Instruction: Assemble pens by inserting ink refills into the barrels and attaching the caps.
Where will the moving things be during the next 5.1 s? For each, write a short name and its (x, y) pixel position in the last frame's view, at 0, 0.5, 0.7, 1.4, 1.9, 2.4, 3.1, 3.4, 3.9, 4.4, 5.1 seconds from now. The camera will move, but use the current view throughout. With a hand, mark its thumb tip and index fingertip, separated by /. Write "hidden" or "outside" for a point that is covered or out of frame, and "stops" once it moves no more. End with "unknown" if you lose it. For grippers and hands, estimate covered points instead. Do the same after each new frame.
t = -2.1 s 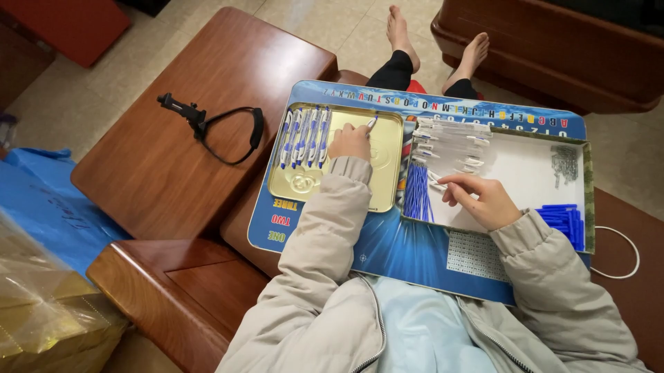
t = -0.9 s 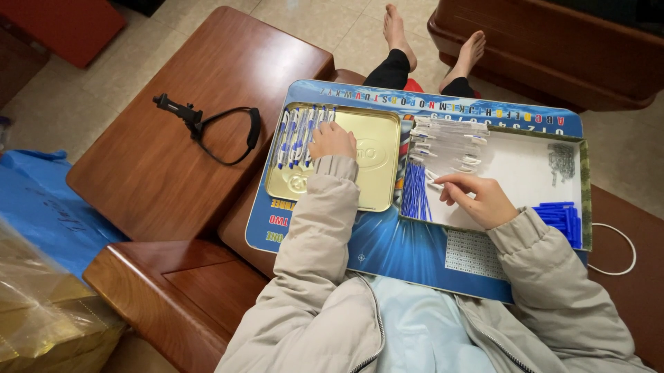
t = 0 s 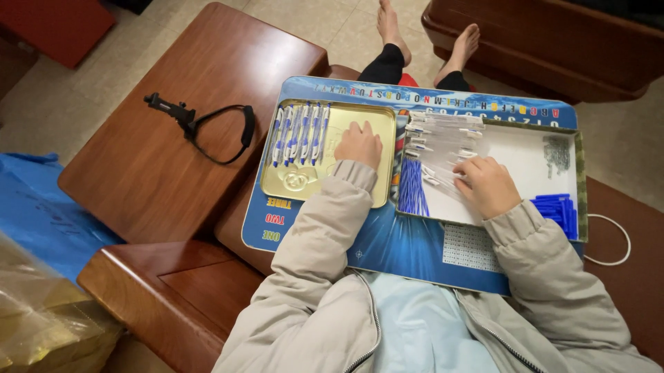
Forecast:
clear pen barrel: hidden (431, 156) (442, 160) (419, 154) (412, 142) (402, 124) (438, 172) (443, 177) (441, 178) (438, 172) (422, 154)
left hand: (378, 139)/(365, 124) (414, 153)/(417, 146) (445, 168)/(450, 161) (418, 137)/(430, 136) (419, 140)/(427, 134) (409, 138)/(407, 126) (448, 178)/(444, 169) (447, 178)/(461, 173) (447, 179)/(462, 172) (447, 174)/(454, 163) (433, 153)/(434, 141)
right hand: (456, 182)/(456, 172) (450, 171)/(448, 158) (446, 174)/(444, 161) (544, 170)/(550, 170) (552, 179)/(554, 185) (551, 169)/(557, 172) (477, 182)/(474, 174) (467, 182)/(463, 176) (467, 178)/(463, 173) (470, 172)/(462, 163) (439, 193)/(440, 182)

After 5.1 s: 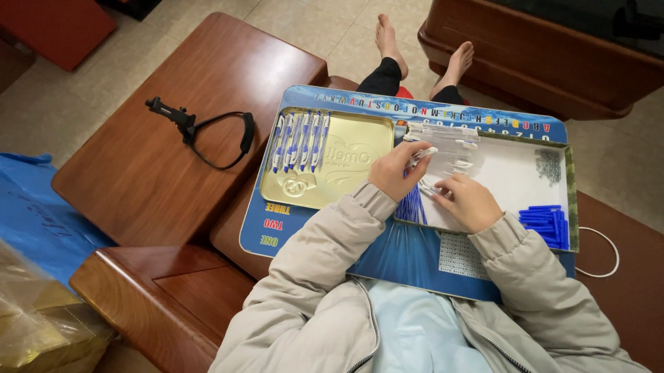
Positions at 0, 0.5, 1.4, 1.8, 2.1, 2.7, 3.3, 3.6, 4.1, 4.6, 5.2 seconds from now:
clear pen barrel: (419, 157) (397, 140) (401, 142) (402, 143) (402, 144) (417, 166) (417, 171) (417, 172) (417, 172) (415, 172) (421, 169)
blue ink refill: hidden hidden (426, 191) (426, 191) (424, 193) (445, 176) (467, 162) (467, 162) (467, 163) (440, 166) hidden
left hand: (430, 157)/(431, 145) (406, 139)/(406, 126) (412, 141)/(411, 130) (412, 141)/(412, 131) (412, 142)/(413, 131) (428, 165)/(436, 156) (432, 169)/(429, 165) stops
right hand: (434, 198)/(436, 187) (436, 196)/(439, 185) (425, 211)/(436, 211) (432, 212)/(441, 214) (428, 211)/(435, 208) (458, 184)/(458, 175) (494, 153)/(486, 158) (497, 153)/(488, 158) (494, 155)/(485, 158) (491, 191)/(489, 175) (521, 212)/(524, 216)

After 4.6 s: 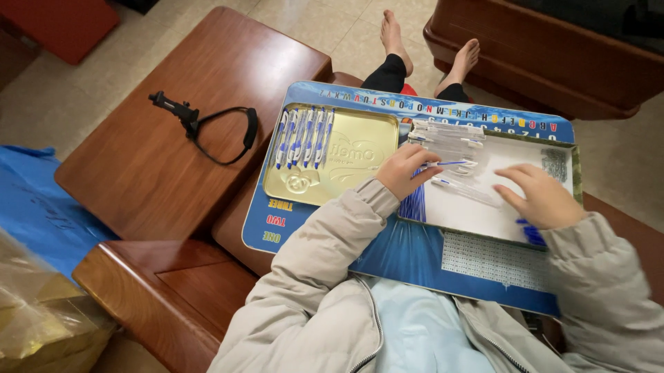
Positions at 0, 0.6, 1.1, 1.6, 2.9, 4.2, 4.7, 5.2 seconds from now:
clear pen barrel: (420, 169) (427, 166) (426, 167) (426, 170) (426, 171) (427, 176) (397, 155) (385, 163)
blue pen cap: hidden hidden hidden (544, 199) (458, 169) (448, 175) hidden hidden
left hand: (440, 170)/(437, 161) (440, 168)/(438, 161) (440, 168)/(436, 162) (440, 172)/(437, 163) (445, 171)/(449, 167) (448, 178)/(449, 172) (399, 134)/(408, 136) (372, 121)/(378, 145)
right hand: (497, 189)/(495, 173) (527, 212)/(529, 215) (538, 208)/(536, 208) (530, 195)/(533, 190) (471, 174)/(467, 166) (452, 182)/(454, 174) (461, 173)/(456, 167) (459, 176)/(453, 172)

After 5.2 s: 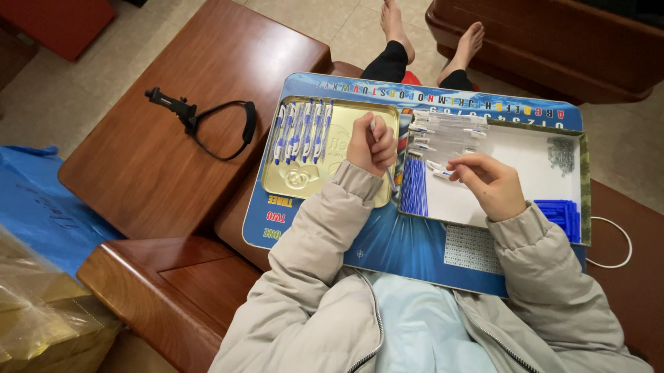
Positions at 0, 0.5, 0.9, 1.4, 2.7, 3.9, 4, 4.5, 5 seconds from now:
clear pen barrel: (382, 154) (383, 155) (392, 161) (321, 126) (350, 130) (333, 116) (332, 116) (328, 124) (328, 124)
left hand: (368, 112)/(375, 136) (367, 112)/(374, 137) (383, 115)/(386, 143) (275, 94)/(302, 108) (348, 144)/(347, 139) (334, 137)/(335, 135) (335, 137)/(335, 135) (374, 113)/(378, 102) (419, 136)/(424, 132)
right hand: (459, 167)/(451, 162) (457, 169)/(450, 163) (454, 169)/(448, 163) (453, 170)/(446, 164) (449, 171)/(440, 164) (448, 169)/(439, 163) (448, 169)/(438, 163) (463, 159)/(462, 148) (453, 158)/(458, 145)

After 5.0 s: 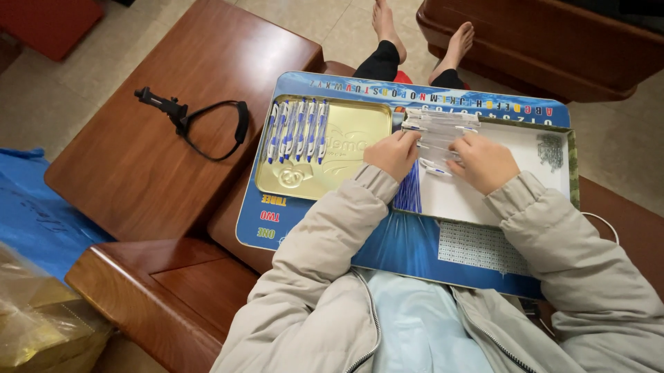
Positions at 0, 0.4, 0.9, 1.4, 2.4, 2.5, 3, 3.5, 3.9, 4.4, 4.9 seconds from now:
clear pen barrel: hidden (437, 149) (442, 147) (451, 131) (441, 125) (437, 129) (414, 133) (401, 130) (392, 116) (432, 173) (430, 171)
left hand: (414, 142)/(419, 137) (417, 145)/(420, 141) (430, 147)/(428, 137) (431, 147)/(434, 129) (425, 142)/(425, 123) (425, 142)/(426, 123) (425, 141)/(427, 135) (404, 124)/(412, 129) (397, 121)/(401, 110) (449, 177)/(443, 172) (445, 174)/(447, 168)
right hand: (449, 163)/(453, 150) (445, 164)/(455, 152) (454, 153)/(455, 144) (511, 140)/(511, 128) (538, 146)/(540, 149) (539, 146)/(543, 150) (544, 144)/(549, 149) (546, 137)/(552, 140) (541, 137)/(541, 139) (472, 170)/(468, 166) (460, 171)/(455, 168)

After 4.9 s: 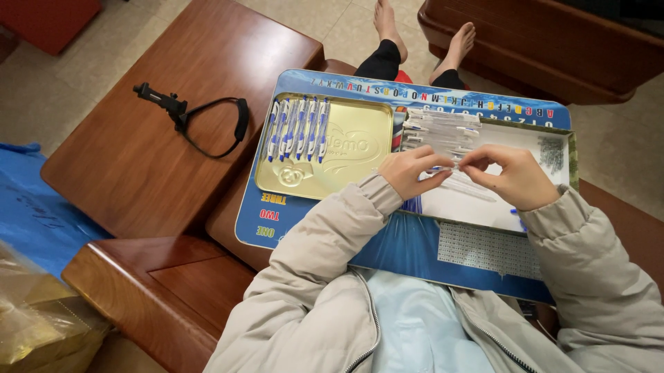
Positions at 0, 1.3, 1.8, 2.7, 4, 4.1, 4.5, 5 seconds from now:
clear pen barrel: (434, 170) (428, 158) (424, 154) (423, 156) (425, 161) stops
blue ink refill: hidden hidden hidden hidden (449, 171) (455, 168) (478, 156) (478, 152)
left hand: (450, 173)/(452, 167) (444, 156)/(445, 149) (436, 152)/(439, 143) (434, 155)/(434, 147) (435, 158)/(441, 153) (439, 159)/(440, 154) stops
right hand: (464, 170)/(460, 167) (432, 214)/(432, 208) (443, 210)/(437, 202) (427, 206)/(425, 199) (470, 187)/(463, 178) (478, 175)/(468, 172) (497, 156)/(497, 148) (502, 150)/(508, 139)

